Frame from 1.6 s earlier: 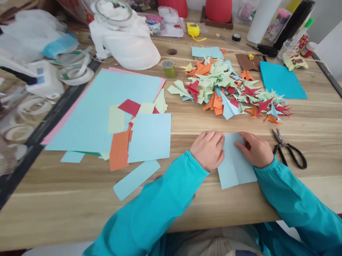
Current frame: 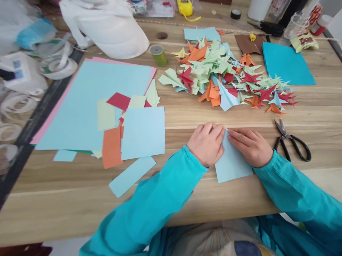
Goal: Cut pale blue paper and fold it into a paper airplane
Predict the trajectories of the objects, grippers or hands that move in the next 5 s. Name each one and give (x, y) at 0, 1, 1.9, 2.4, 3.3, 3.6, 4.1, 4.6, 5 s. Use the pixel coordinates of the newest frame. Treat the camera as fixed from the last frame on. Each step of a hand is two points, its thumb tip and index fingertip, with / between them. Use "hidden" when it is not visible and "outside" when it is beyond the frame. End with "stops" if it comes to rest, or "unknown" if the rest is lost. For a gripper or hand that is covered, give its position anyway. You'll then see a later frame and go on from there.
left hand: (223, 144)/(226, 128) (223, 144)/(227, 128) (223, 144)/(228, 128) (229, 142)/(227, 129) (230, 142)/(227, 129) (230, 143)/(227, 129) (230, 143)/(233, 134) (230, 142)/(230, 129) (230, 143)/(229, 129)
right hand: (238, 143)/(227, 139) (237, 146)/(226, 139) (237, 146)/(226, 140) (236, 145)/(227, 138) (237, 146)/(231, 136) (243, 145)/(245, 145) (233, 147)/(232, 136) (233, 147)/(232, 135) (236, 147)/(237, 141)

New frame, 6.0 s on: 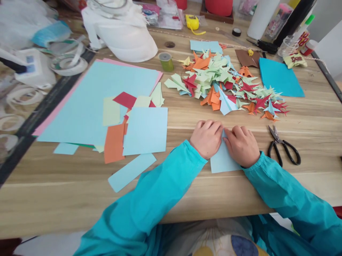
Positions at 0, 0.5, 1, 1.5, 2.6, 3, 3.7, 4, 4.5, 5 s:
left hand: (222, 136)/(224, 128) (221, 136)/(223, 127) (215, 131)/(214, 119) (217, 136)/(224, 129) (220, 141)/(224, 136) (222, 142)/(223, 141) (222, 141)/(224, 138) (222, 141)/(223, 138) (221, 141)/(224, 137) (222, 141)/(226, 132)
right hand: (224, 138)/(225, 130) (234, 144)/(236, 142) (224, 136)/(222, 132) (225, 135)/(222, 132) (226, 135)/(222, 125) (229, 132)/(221, 124) (229, 132)/(221, 123) (229, 132)/(225, 118) (228, 132)/(223, 123) (227, 132)/(224, 125)

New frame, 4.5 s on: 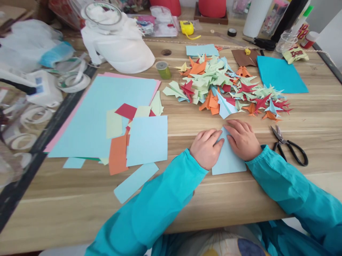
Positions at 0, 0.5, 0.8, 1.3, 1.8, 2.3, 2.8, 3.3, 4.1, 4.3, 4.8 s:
right hand: (229, 136)/(224, 126) (228, 135)/(224, 128) (230, 136)/(227, 133) (230, 136)/(224, 132) (230, 136)/(224, 130) (230, 136)/(224, 129) (230, 135)/(224, 127) (229, 135)/(223, 128) (226, 138)/(223, 128) (226, 137)/(224, 125) (227, 138)/(222, 129)

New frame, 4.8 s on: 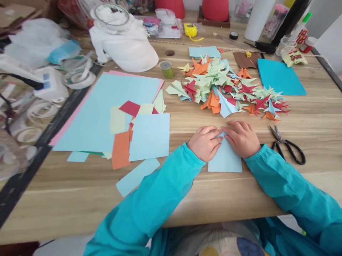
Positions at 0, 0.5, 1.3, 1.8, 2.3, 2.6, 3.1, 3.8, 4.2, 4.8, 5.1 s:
pale blue creased paper sheet: (224, 153) (224, 152) (225, 154) (219, 164) (220, 168) (221, 163) (219, 160) (204, 117) (210, 115) stops
left hand: (221, 144)/(224, 139) (213, 152)/(218, 144) (219, 138)/(215, 138) (225, 138)/(218, 146) (224, 142)/(212, 149) (220, 141)/(213, 149) (214, 140)/(213, 144) (230, 142)/(229, 132) (224, 129)/(218, 129) unknown
right hand: (227, 136)/(222, 128) (227, 136)/(222, 128) (226, 135)/(226, 124) (222, 138)/(224, 138) (224, 141)/(228, 143) (228, 134)/(233, 139) (233, 131)/(236, 135) (233, 128)/(230, 132) (224, 137)/(225, 142) (222, 139)/(222, 141) (222, 141)/(223, 146)

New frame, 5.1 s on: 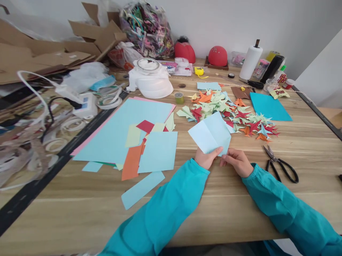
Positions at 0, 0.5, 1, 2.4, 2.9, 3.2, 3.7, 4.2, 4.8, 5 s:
pale blue creased paper sheet: (211, 134) (212, 135) (211, 134) (207, 133) (221, 126) (218, 140) (229, 181) (227, 189) (226, 182) (225, 179)
left hand: (224, 148)/(219, 142) (224, 147)/(219, 145) (224, 147)/(218, 143) (225, 147)/(221, 152) (227, 153)/(228, 150) (221, 143)/(220, 148) (230, 158)/(226, 164) (229, 158)/(223, 165) (225, 153)/(223, 161) (222, 150)/(220, 157)
right hand: (221, 156)/(222, 162) (222, 157)/(227, 165) (222, 158)/(228, 165) (224, 151)/(226, 153) (234, 144)/(236, 146) (240, 143)/(241, 144) (232, 155)/(233, 156) (227, 160)/(230, 161) (228, 159)/(231, 161) (231, 158)/(234, 160)

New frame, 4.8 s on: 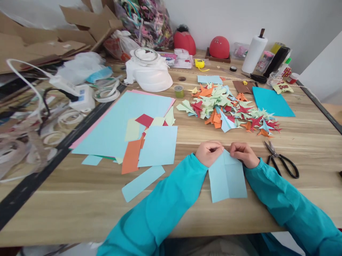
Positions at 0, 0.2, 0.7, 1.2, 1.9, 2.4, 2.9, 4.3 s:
pale blue creased paper sheet: (227, 177) (225, 174) (226, 174) (226, 178) (226, 182) (234, 167) (227, 169) (227, 154)
left hand: (226, 148)/(224, 156) (223, 145)/(222, 152) (224, 145)/(221, 152) (226, 150)/(224, 157) (226, 155)/(222, 161) (218, 150)/(217, 157) (231, 154)/(226, 157) (216, 139)/(218, 137)
right hand: (230, 154)/(233, 157) (232, 153)/(235, 156) (234, 144)/(233, 151) (227, 153)/(231, 156) (229, 150)/(232, 155) (239, 138)/(243, 143) (234, 142)/(235, 147) (231, 141)/(231, 145)

